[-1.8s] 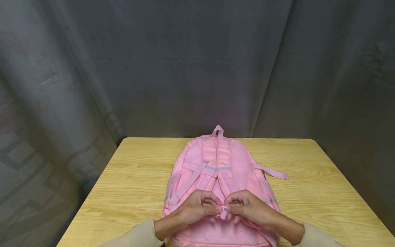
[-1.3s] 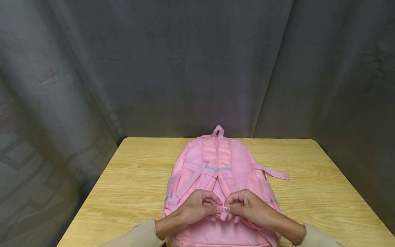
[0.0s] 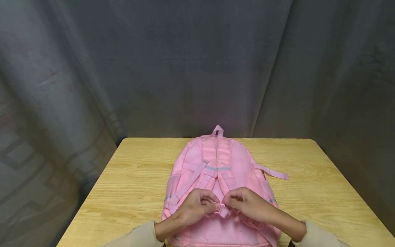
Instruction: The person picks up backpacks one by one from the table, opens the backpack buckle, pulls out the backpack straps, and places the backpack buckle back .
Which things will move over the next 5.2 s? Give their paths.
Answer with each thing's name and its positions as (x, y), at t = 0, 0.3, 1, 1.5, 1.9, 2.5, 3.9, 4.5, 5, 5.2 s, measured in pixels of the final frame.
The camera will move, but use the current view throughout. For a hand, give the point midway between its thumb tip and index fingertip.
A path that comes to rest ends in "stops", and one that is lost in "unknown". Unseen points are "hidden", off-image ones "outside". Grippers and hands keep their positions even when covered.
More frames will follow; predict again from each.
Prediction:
pink backpack chest strap: (225, 212) (225, 212) (225, 213) (223, 214) (221, 210) (220, 207) (221, 211) (220, 208) stops
right hand: (227, 208) (229, 212) (229, 215) (231, 215) (231, 211) (228, 210) (229, 213) (228, 211) stops

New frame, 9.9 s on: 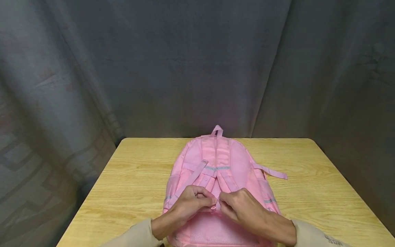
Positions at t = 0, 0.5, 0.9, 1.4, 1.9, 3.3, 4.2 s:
pink plastic buckle: (215, 204) (215, 203) (216, 203) (215, 204) (212, 203) (208, 200) (205, 190)
pink backpack chest strap: (219, 206) (221, 204) (225, 207) (225, 208) (222, 203) (226, 201) (223, 196)
left hand: (218, 204) (217, 203) (218, 205) (218, 206) (215, 205) (210, 200) (205, 191)
right hand: (227, 209) (230, 201) (227, 196) (227, 206) (230, 207) (240, 204) (234, 199)

